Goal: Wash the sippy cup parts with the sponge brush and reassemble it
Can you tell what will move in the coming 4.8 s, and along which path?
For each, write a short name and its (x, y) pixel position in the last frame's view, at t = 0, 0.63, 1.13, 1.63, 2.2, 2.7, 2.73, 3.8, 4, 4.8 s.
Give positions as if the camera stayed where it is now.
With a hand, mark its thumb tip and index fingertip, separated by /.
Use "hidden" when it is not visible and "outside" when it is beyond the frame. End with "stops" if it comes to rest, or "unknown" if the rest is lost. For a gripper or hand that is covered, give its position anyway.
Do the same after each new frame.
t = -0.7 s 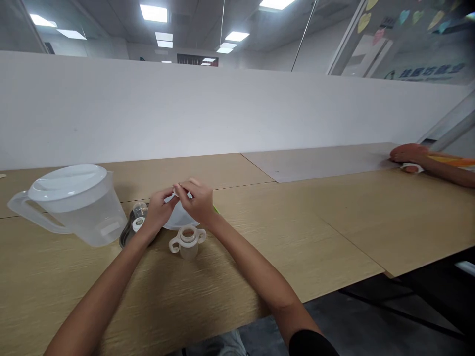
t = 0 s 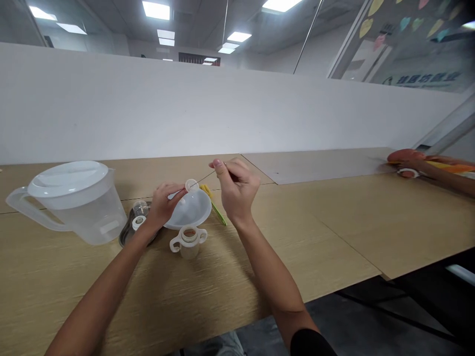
clear silicone spout with straw: (191, 186) (182, 200) (187, 209) (186, 189) (191, 212) (186, 217) (186, 217) (188, 238) (188, 238) hidden
thin wire straw brush: (196, 183) (211, 173) (194, 195) hidden hidden hidden hidden hidden hidden hidden
white screw collar ring: (139, 222) (139, 222) (139, 222) (139, 222) (139, 222) (143, 222) (142, 221) (184, 197) (183, 196) (188, 228)
left hand: (187, 189)/(189, 190) (181, 197)/(184, 200) (186, 209)/(191, 213) (187, 195)/(191, 197) (172, 214)/(179, 211) (143, 218)/(145, 214) (142, 217)/(144, 213) (175, 201)/(178, 203) (176, 196)/(182, 193) (189, 237)/(178, 211)
right hand: (218, 157)/(209, 172) (230, 151)/(226, 165) (204, 187)/(207, 195) (179, 193)/(179, 178) (191, 213)/(194, 209) (186, 229)/(182, 211) (185, 228)/(182, 209) (176, 198)/(176, 189) (173, 197)/(177, 188) (188, 230)/(182, 219)

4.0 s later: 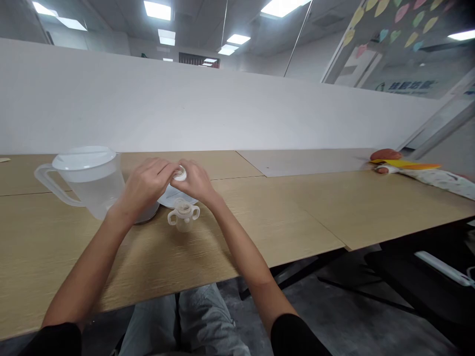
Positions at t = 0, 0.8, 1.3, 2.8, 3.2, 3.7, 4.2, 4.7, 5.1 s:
white screw collar ring: (180, 174) (184, 204) (187, 203) stops
left hand: (174, 173)/(179, 173) (184, 214)/(175, 193) (187, 210)/(182, 197) (190, 219)/(181, 199) (190, 218)/(182, 201) (190, 218)/(183, 200) (189, 218)/(181, 205) (189, 217)/(180, 197) (190, 217)/(178, 195)
right hand: (172, 178)/(175, 172) (183, 207)/(179, 199) (182, 200)/(178, 202) (186, 206)/(185, 190) (198, 207)/(196, 199) (192, 207)/(191, 200) (191, 213)/(189, 209) (187, 209)/(191, 188) (189, 211)/(193, 190)

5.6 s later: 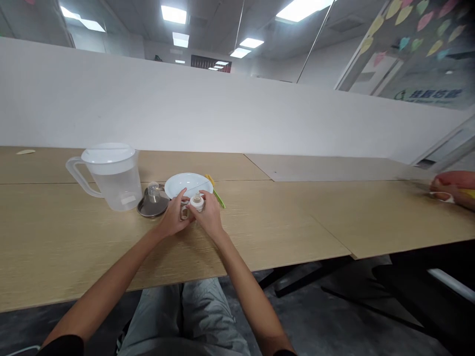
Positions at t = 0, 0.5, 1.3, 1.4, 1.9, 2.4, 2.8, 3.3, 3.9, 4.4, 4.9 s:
clear dome cap: (154, 192) (154, 192) (192, 202) (202, 197) (198, 198) (197, 197) (196, 199) (198, 200) (208, 189) (205, 186) (202, 187)
left hand: (194, 216)/(187, 189) (166, 196)/(158, 186) (187, 214)/(188, 199) (191, 215)/(181, 191) (198, 214)/(190, 193) (195, 212)/(190, 196) (197, 214)/(190, 197) stops
right hand: (190, 205)/(198, 193) (184, 209)/(195, 195) (185, 213)/(196, 197) (196, 203)/(209, 187) (195, 204)/(199, 189) (192, 206)/(199, 187) (193, 204)/(199, 189) (193, 207)/(199, 188) (206, 196)/(212, 183) (201, 191)/(202, 179) (206, 193)/(200, 179)

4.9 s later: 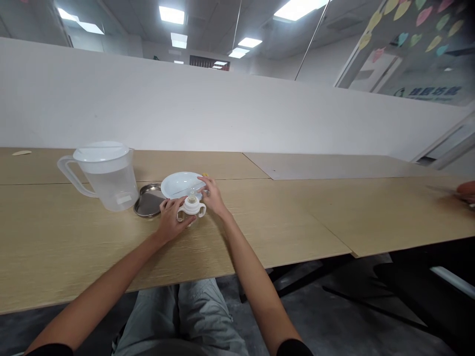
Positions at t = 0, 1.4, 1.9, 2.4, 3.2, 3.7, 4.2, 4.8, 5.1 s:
clear silicone spout with straw: (192, 199) (192, 199) (192, 199) (192, 199) (194, 197) (194, 195) (194, 195) (204, 175) (204, 157)
white screw collar ring: (191, 204) (191, 204) (191, 204) (191, 204) (193, 202) (192, 199) (192, 199) (201, 175) (201, 158)
right hand: (203, 192)/(197, 179) (197, 177)/(204, 191) unknown

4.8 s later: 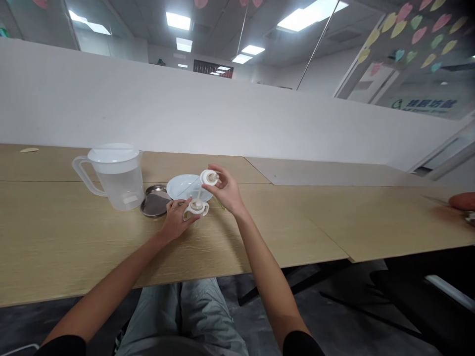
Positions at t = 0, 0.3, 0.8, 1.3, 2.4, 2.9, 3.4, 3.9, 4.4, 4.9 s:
clear plastic pitcher with white lid: (119, 177) (119, 177) (119, 177) (119, 177) (119, 177) (132, 172) (144, 168) (155, 164) (152, 166) (162, 175)
clear silicone spout with straw: (211, 178) (211, 161) (194, 182) (197, 185) (195, 190) hidden hidden hidden hidden hidden
white screw collar ring: (209, 178) (209, 162) (192, 183) (195, 187) (196, 191) (192, 195) stops
yellow sponge brush with green handle: (222, 206) (222, 206) (222, 206) (222, 206) (222, 206) (222, 206) (219, 189) stops
left hand: (198, 216)/(193, 198) (198, 215)/(193, 198) (199, 216)/(194, 199) (199, 217)/(195, 199) (189, 211)/(182, 188) unknown
right hand: (202, 185)/(207, 166) (203, 169)/(206, 151) (189, 189)/(190, 179) (187, 188)/(193, 185) (198, 196)/(195, 178) (195, 200)/(193, 190) (216, 188)/(213, 189) (215, 196)/(214, 194) (214, 201)/(215, 196) (214, 201)/(215, 198)

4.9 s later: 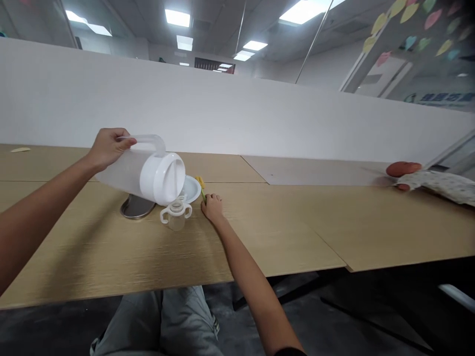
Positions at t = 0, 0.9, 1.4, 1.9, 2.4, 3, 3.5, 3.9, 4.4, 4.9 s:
clear plastic pitcher with white lid: (142, 175) (115, 175) (98, 174) stops
clear silicone spout with straw: hidden hidden hidden hidden hidden hidden hidden hidden (171, 182) (173, 164)
yellow sponge brush with green handle: (203, 192) (202, 190) (202, 189) (209, 182) (203, 179) (202, 180) (201, 180) (200, 181) (201, 179) (192, 172)
right hand: (204, 201)/(206, 199) (203, 202)/(205, 200) (206, 201)/(206, 201) (214, 193)/(211, 193) (209, 192)/(206, 193) (209, 192)/(206, 193) (208, 192)/(206, 192) (208, 192)/(205, 193) (208, 191)/(206, 191) (201, 188)/(198, 186)

